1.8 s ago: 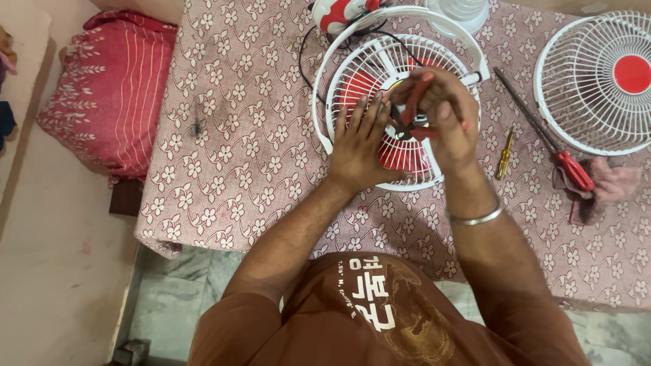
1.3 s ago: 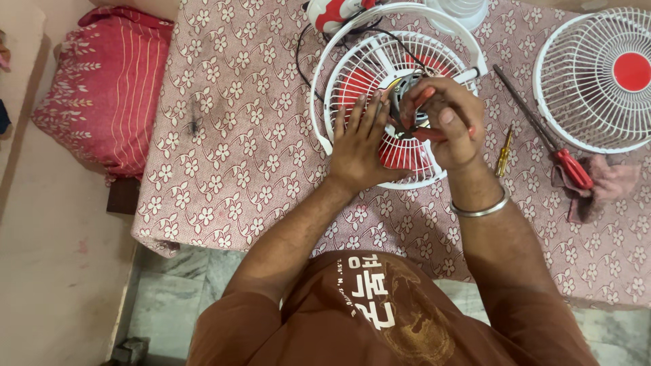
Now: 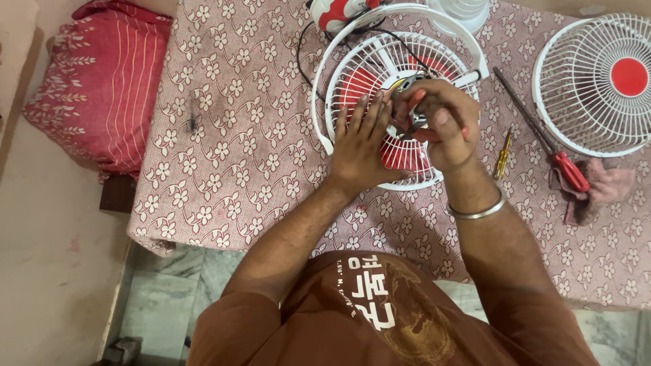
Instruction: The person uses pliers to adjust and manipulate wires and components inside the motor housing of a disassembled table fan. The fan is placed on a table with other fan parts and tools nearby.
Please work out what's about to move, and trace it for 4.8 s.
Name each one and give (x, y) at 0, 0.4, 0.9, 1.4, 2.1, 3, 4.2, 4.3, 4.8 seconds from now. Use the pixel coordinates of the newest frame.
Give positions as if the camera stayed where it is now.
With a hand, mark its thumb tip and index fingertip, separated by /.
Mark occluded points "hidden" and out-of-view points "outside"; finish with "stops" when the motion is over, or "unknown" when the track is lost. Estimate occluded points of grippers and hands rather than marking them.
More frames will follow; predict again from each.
right hand: (439, 112)/(406, 98) (442, 112)/(409, 85) (457, 104)/(425, 93) (444, 110)/(423, 88) (445, 116)/(400, 110) (433, 117)/(422, 92) (434, 123)/(403, 117) (431, 132)/(401, 121) (454, 113)/(438, 89)

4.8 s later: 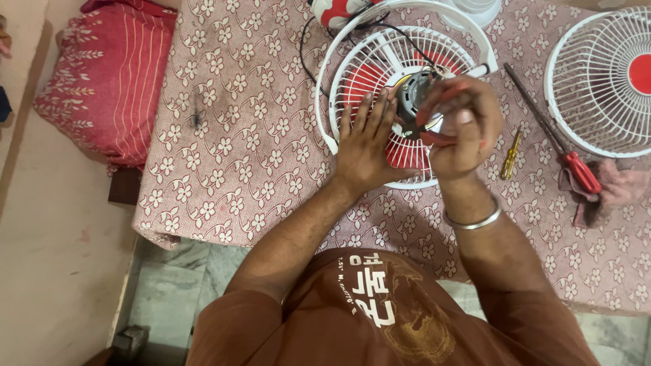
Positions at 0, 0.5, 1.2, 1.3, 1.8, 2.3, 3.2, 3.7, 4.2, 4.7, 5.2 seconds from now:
red-handled pliers: (429, 124) (428, 125) (421, 130) (422, 128) (430, 124) (420, 132) (454, 142) (495, 178) (472, 188) (466, 199) (468, 203)
left hand: (417, 174)/(392, 97) (416, 175)/(391, 101) (415, 175)/(394, 100) (414, 174)/(394, 99) (415, 175)/(388, 102) (417, 178)/(393, 103) (414, 181)/(390, 106) (425, 168)/(388, 102) (414, 167)/(382, 101) (415, 173)/(387, 103) (412, 177)/(384, 110)
right hand: (461, 112)/(444, 87) (448, 129)/(397, 121) (427, 137)/(400, 126) (428, 137)/(403, 121) (463, 126)/(419, 105) (430, 148)/(390, 148) (470, 139)/(466, 128) (552, 172)/(534, 163) (510, 173)/(493, 170) (500, 184)/(483, 177) (504, 190)/(484, 182)

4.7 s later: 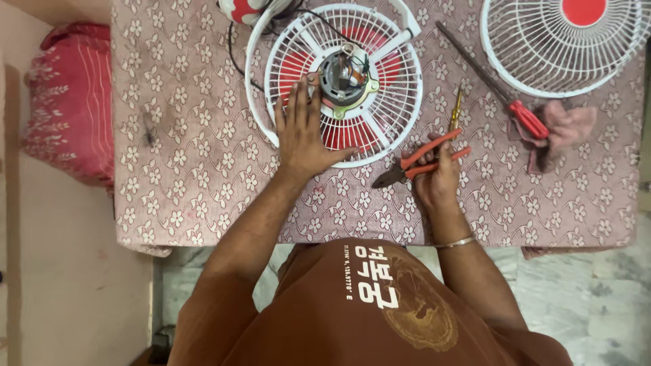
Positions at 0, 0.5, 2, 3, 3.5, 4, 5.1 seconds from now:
red-handled pliers: (419, 164) (420, 168) (419, 169) (417, 170) (400, 177) (376, 144) (332, 100)
right hand: (449, 143)/(432, 138) (451, 149)/(434, 143) (449, 147)/(436, 141) (441, 154)/(435, 148) (396, 177)/(396, 162) (384, 153)/(390, 136) (330, 104)/(321, 84)

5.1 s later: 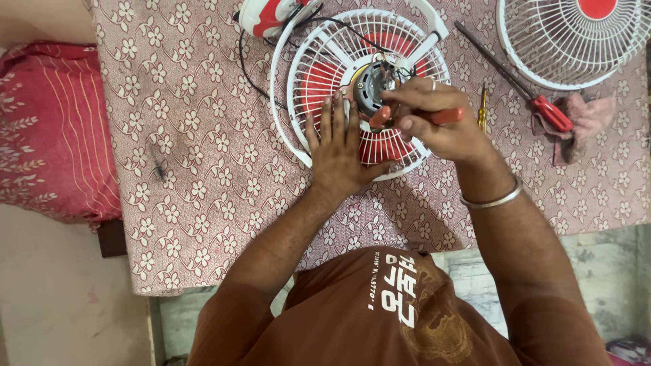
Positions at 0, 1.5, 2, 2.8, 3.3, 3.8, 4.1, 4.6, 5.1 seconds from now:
left hand: (393, 166)/(350, 102) (382, 164)/(343, 83) (380, 164)/(344, 84) (383, 164)/(342, 85) (382, 166)/(345, 86) (381, 163)/(344, 85) (382, 161)/(344, 85) (382, 161)/(346, 85) (380, 166)/(349, 85)
right hand: (400, 124)/(385, 100) (407, 117)/(391, 106) (407, 112)/(395, 103) (416, 125)/(387, 113) (409, 113)/(387, 107) (401, 115)/(391, 80) (404, 132)/(371, 116) (400, 116)/(380, 116) (406, 101)/(404, 82)

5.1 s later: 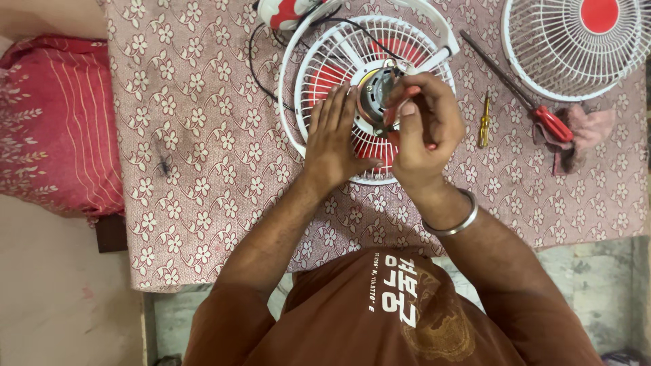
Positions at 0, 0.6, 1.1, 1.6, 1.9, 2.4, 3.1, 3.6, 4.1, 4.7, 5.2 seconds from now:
right hand: (407, 104)/(405, 85) (414, 123)/(377, 102) (407, 120)/(383, 117) (403, 98)/(399, 93) (384, 137)/(362, 111) (393, 126)/(370, 109) (397, 121)/(385, 102) (394, 107)/(383, 89) (417, 108)/(390, 77) (410, 124)/(391, 105) (406, 117)/(388, 100)

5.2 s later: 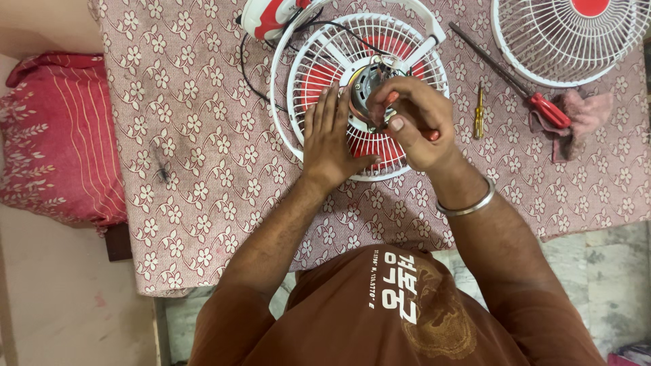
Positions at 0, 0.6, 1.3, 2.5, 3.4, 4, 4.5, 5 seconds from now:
red-handled pliers: (391, 119) (393, 118) (390, 124) (395, 126) (380, 135) (443, 125) (469, 140) (467, 136)
left hand: (377, 164)/(341, 88) (381, 162)/(342, 89) (381, 164)/(342, 90) (384, 164)/(349, 93) (383, 159)/(343, 89) (352, 125)/(317, 68) (274, 77)/(282, 74) (340, 157)/(326, 152)
right hand: (395, 114)/(377, 98) (403, 98)/(410, 68) (403, 134)/(370, 112) (409, 140)/(367, 125) (379, 147)/(371, 111) (506, 100)/(473, 89) (551, 127)/(517, 115) (534, 112)/(516, 103)

